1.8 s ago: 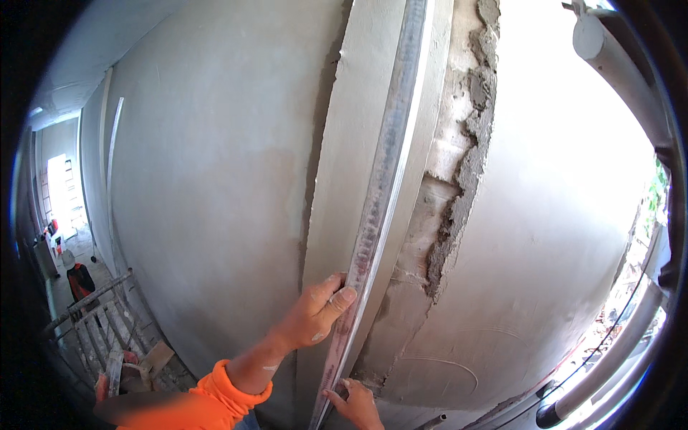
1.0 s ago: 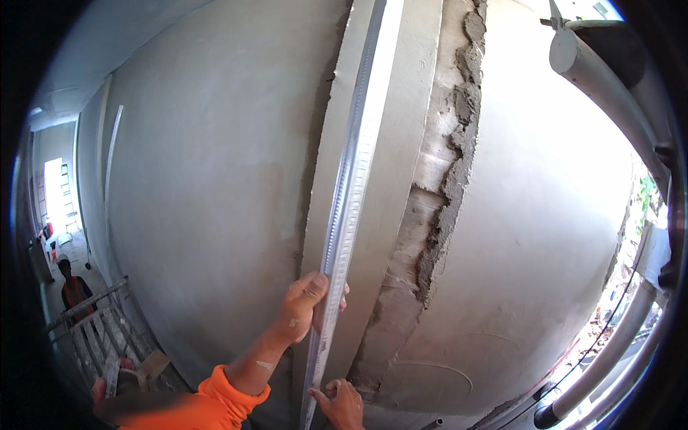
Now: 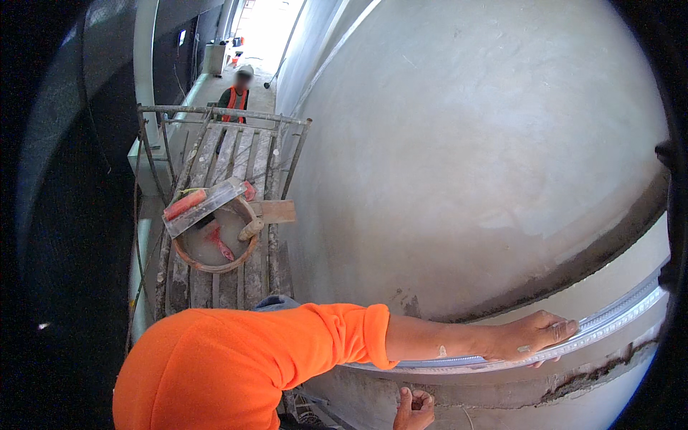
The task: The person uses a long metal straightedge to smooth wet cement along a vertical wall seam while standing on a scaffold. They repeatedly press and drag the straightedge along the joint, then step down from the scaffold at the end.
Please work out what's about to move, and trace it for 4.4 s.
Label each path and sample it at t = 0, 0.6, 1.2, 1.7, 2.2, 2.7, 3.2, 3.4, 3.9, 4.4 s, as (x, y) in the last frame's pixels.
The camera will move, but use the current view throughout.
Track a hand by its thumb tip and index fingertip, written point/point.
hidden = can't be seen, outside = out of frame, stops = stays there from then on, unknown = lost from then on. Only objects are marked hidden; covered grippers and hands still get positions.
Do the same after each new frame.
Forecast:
long metal straightedge: (586, 330) (589, 339) (588, 358) (583, 369) (578, 373) (576, 378) (577, 379) (578, 381) (562, 356) (569, 336)
left hand: (576, 324)/(563, 354) (579, 331)/(565, 360) (578, 353)/(562, 380) (575, 351)/(553, 390) (569, 373)/(549, 391) (569, 389)/(552, 395) (569, 392)/(558, 393) (566, 397)/(555, 393) (547, 372)/(541, 373) (545, 366)/(541, 365)
right hand: (406, 388)/(413, 395) (398, 390)/(420, 384) (398, 385)/(417, 383) (401, 389)/(421, 381) (412, 391)/(424, 387) (404, 394)/(423, 393) (407, 391)/(418, 399) (405, 395)/(417, 397) (399, 379)/(410, 386) (405, 378)/(416, 382)

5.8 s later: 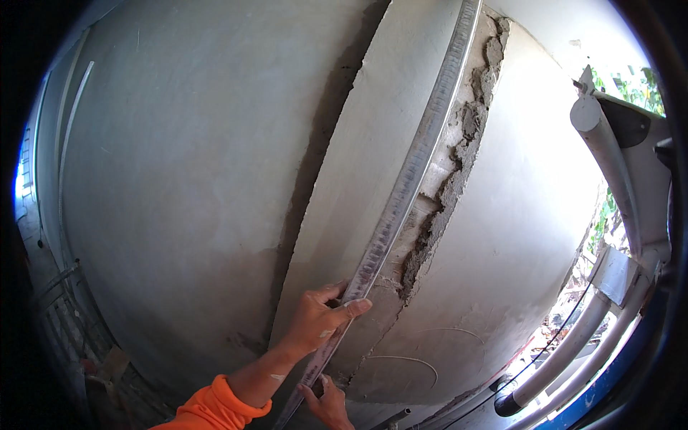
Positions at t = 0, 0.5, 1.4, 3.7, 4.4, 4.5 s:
long metal straightedge: (382, 242) (402, 247) (374, 220) (360, 312) (384, 263) (384, 265)
left hand: (367, 303)/(362, 291) (382, 310)/(358, 290) (374, 287)/(355, 256) (465, 141)/(424, 147) (457, 124)/(416, 106) (452, 123)/(412, 110)
right hand: (299, 386)/(314, 377) (311, 374)/(330, 368) (310, 352)/(327, 353) (599, 322)/(597, 320) (547, 351)/(547, 327) (426, 358)/(428, 339)

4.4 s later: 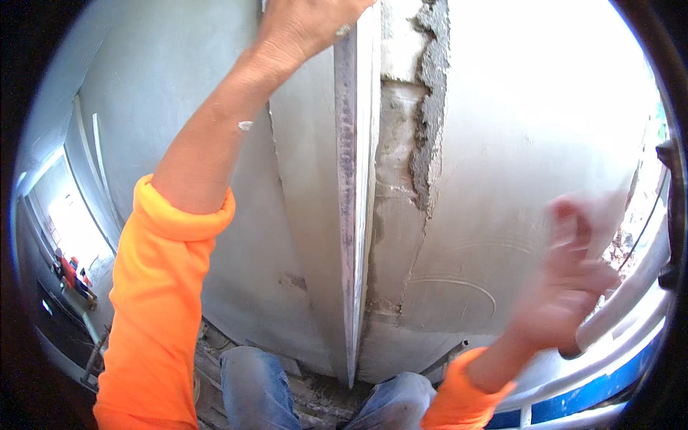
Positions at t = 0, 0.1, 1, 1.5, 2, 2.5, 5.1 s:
long metal straightedge: (353, 150) (353, 153) (366, 117) (367, 119) (368, 117) (367, 108) (361, 254)
left hand: outside/(323, 1) outside/(322, 6) (372, 9)/(342, 14) (375, 11)/(345, 9) (378, 7)/(344, 4) (382, 4)/(346, 1) unknown
right hand: (588, 263)/(588, 227) (435, 259)/(444, 238) (347, 295)/(370, 288) (350, 290)/(367, 283) (350, 283)/(369, 278) (352, 281)/(370, 276) (360, 282)/(373, 272)

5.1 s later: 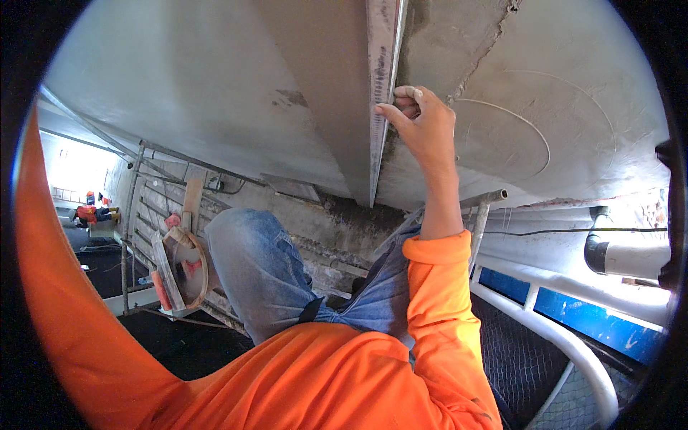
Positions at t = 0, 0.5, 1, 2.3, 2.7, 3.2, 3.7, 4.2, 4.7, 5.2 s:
long metal straightedge: (382, 64) (378, 40) outside outside outside hidden hidden hidden hidden hidden
right hand: (380, 107)/(401, 92) (375, 105)/(398, 97) (373, 104)/(395, 104) (405, 115)/(419, 109) (405, 113)/(416, 110) (417, 112)/(426, 111) (425, 108)/(430, 107) unknown

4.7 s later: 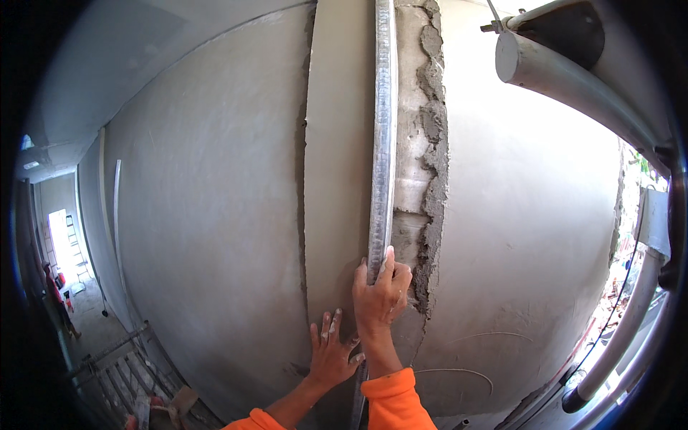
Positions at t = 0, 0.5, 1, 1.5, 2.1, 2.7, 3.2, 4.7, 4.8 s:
long metal straightedge: (380, 231) (380, 228) (375, 227) (367, 264) (365, 247) (340, 334) (337, 352) (363, 371) (359, 372)
left hand: (366, 355)/(364, 329) (365, 355)/(363, 330) (364, 354)/(360, 327) (365, 355)/(365, 324) (366, 355)/(365, 324) (364, 352)/(364, 318) (358, 347)/(356, 311) (364, 347)/(359, 315) (367, 347)/(363, 315)
right hand: (367, 266)/(393, 248) (368, 265)/(392, 249) (365, 260)/(392, 245) (365, 145)/(391, 138) (389, 152)/(414, 140) (361, 422)/(338, 422) (361, 409)/(344, 408) (382, 423)/(374, 424) (397, 415)/(392, 416)

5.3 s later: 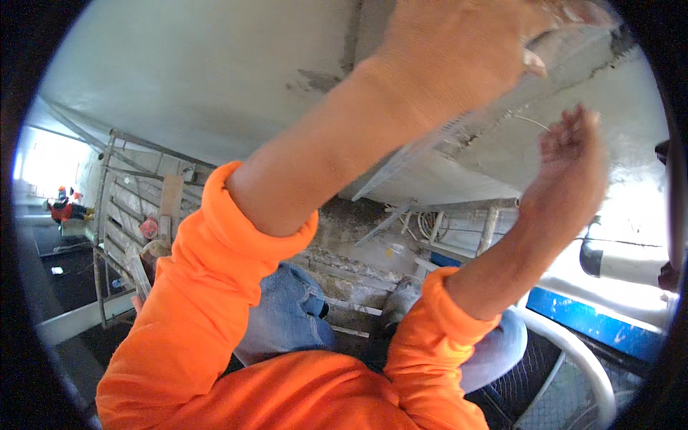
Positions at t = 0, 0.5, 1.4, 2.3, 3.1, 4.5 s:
long metal straightedge: (430, 140) (557, 19) hidden hidden hidden outside
left hand: (533, 53)/(601, 17) (529, 68)/(593, 23) unknown
right hand: (589, 116)/(574, 110) (466, 107)/(499, 103) (443, 83)/(471, 90) (435, 84)/(466, 87) (442, 81)/(473, 84) (457, 83)/(483, 80)

